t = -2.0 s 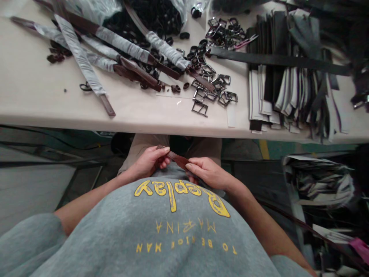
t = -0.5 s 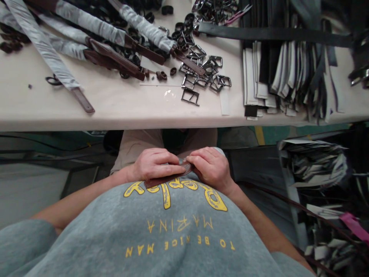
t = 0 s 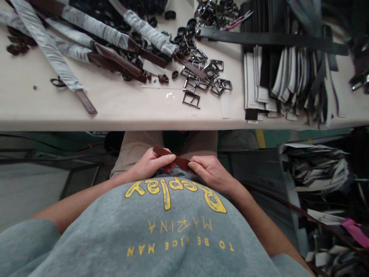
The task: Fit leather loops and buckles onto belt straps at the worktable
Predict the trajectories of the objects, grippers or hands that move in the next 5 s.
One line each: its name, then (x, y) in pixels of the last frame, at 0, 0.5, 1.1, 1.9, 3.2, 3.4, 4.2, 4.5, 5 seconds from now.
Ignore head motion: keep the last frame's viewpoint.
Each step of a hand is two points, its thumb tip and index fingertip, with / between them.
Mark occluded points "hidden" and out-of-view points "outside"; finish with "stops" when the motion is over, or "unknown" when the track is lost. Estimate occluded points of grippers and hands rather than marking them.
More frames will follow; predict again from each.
brown leather strap with white wrapped middle: (181, 162) (168, 152) (169, 152) (181, 143) (196, 122) (192, 126) (181, 140) (171, 142) (167, 141)
small brown leather loop: hidden hidden hidden hidden (183, 116) (181, 118) (170, 133) (161, 135) (153, 133)
left hand: (178, 158)/(172, 167) (174, 151)/(171, 159) (167, 152)/(166, 154) (175, 143)/(180, 133) (185, 113)/(186, 113) (182, 116)/(184, 116) (175, 138)/(174, 133) (165, 137)/(164, 135) (153, 131)/(153, 130)
right hand: (188, 163)/(194, 176) (170, 156)/(169, 151) (172, 156)/(168, 155) (188, 145)/(186, 149) (201, 127)/(198, 131) (196, 131)/(193, 135) (178, 144)/(176, 141) (171, 149)/(171, 152) (171, 153)/(172, 152)

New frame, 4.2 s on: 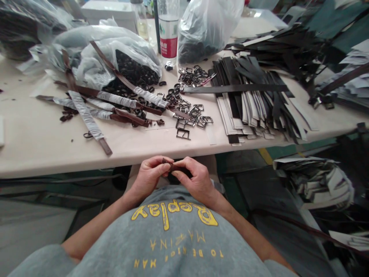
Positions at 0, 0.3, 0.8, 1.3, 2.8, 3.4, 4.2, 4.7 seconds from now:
brown leather strap with white wrapped middle: (176, 168) (169, 171) (166, 170) (164, 174) (165, 177) stops
small brown leather loop: (167, 163) (160, 165) (154, 165) (155, 168) (162, 173) stops
left hand: (171, 166)/(171, 163) (163, 167)/(162, 165) (154, 163)/(154, 162) (155, 168)/(156, 165) (161, 175)/(162, 171) (164, 175)/(164, 181) (168, 183)/(166, 182) (169, 182)/(167, 181)
right hand: (174, 171)/(173, 169) (169, 176)/(170, 179) (170, 180)/(171, 179) (168, 175)/(173, 188) (167, 182)/(169, 191) (173, 179)/(174, 185) (170, 174)/(174, 177) (169, 179)/(172, 180)

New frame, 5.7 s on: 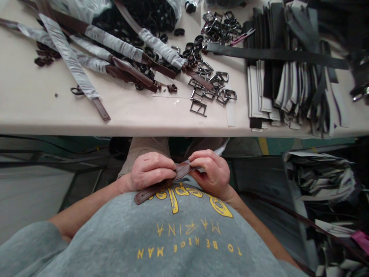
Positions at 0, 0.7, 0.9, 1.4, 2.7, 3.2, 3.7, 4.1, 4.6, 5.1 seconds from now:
brown leather strap with white wrapped middle: (182, 170) (180, 154) (180, 154) (180, 160) (177, 160) (179, 161) (179, 162) (175, 159) (169, 150) (187, 159)
small brown leather loop: hidden (173, 149) (175, 150) (176, 156) (177, 160) (185, 166) (186, 166) (185, 164) (178, 154) (158, 141)
left hand: (173, 180)/(177, 177) (179, 155)/(173, 159) (179, 156)/(173, 160) (177, 160)/(175, 154) (174, 157)/(174, 154) (169, 151)/(168, 150) (172, 155)/(172, 149) (136, 126)/(135, 126) (179, 153)/(180, 158) (156, 134)/(165, 138)
right hand: (188, 165)/(191, 169) (178, 163)/(181, 146) (177, 162)/(179, 147) (176, 163)/(178, 164) (179, 164)/(179, 172) (185, 168)/(193, 179) (187, 168)/(194, 179) (188, 164)/(198, 175) (178, 157)/(185, 168) (213, 178)/(206, 178)

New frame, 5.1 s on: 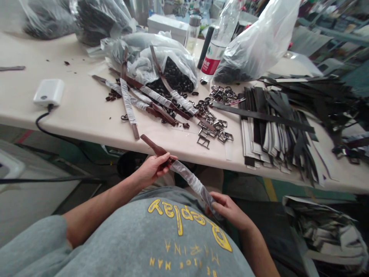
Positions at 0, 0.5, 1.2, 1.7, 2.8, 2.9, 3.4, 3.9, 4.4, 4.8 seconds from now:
brown leather strap with white wrapped middle: (191, 180) (191, 185) (185, 147) (186, 143) (168, 134) (167, 131) (164, 124) (186, 169) (183, 178) (179, 176)
small brown leather loop: (171, 160) (168, 163) (172, 122) (176, 117) hidden hidden hidden hidden hidden hidden
left hand: (172, 154)/(176, 159) (168, 159)/(171, 163) (164, 114)/(164, 114) (163, 110)/(165, 112) (165, 111)/(163, 107) (166, 112)/(164, 107) (165, 116)/(162, 110) (162, 139)/(166, 142) (171, 166)/(169, 164) (182, 182)/(175, 185)
right hand: (211, 202)/(205, 204) (211, 204)/(213, 212) (201, 166)/(197, 171) (193, 156)/(190, 160) (172, 160)/(170, 164) (171, 159)/(169, 165) (172, 151)/(171, 158) (209, 196)/(210, 207) (203, 200)/(203, 211) (182, 180)/(186, 192)

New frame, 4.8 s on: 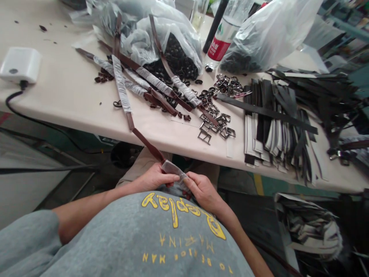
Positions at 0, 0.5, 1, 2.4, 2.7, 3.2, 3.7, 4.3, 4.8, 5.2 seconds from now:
brown leather strap with white wrapped middle: (178, 172) (175, 171) (167, 167) (177, 177) (172, 178) (171, 179) (172, 183) (178, 185) (181, 184) (181, 182)
left hand: (181, 179)/(173, 182) (181, 177)/(173, 178) (186, 190)/(178, 186) (164, 175)/(161, 184) (170, 179)/(164, 187) (167, 173)/(162, 185) (167, 183)/(164, 182) (167, 198)/(164, 199) (170, 193)/(164, 193) (174, 178)/(164, 188)
right hand: (182, 177)/(184, 188) (182, 176)/(187, 189) (173, 174)/(171, 173) (188, 182)/(191, 191) (177, 180)/(179, 187) (174, 182)/(178, 186) (180, 186)/(179, 187) (190, 185)/(185, 185) (193, 184)/(189, 185) (189, 181)/(191, 190)

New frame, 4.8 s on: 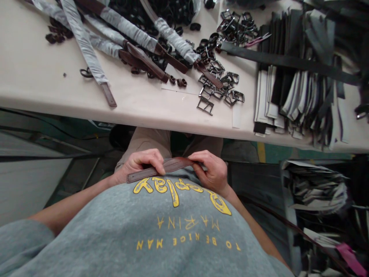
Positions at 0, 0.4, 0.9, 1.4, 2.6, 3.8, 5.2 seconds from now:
brown leather strap with white wrapped middle: (178, 163) (179, 161) (169, 156) (171, 158) (169, 157) (173, 158) (174, 159)
left hand: (164, 176)/(161, 175) (170, 158)/(161, 169) (167, 154)/(161, 166) (166, 159)/(159, 166) (158, 151)/(154, 161) (166, 151)/(161, 160) (170, 156)/(164, 163)
right hand: (193, 162)/(188, 163) (188, 158)/(192, 167) (170, 161)/(169, 152) (172, 160)/(173, 160) (176, 161)/(173, 153) (179, 166)/(178, 164) (182, 162)/(180, 161)

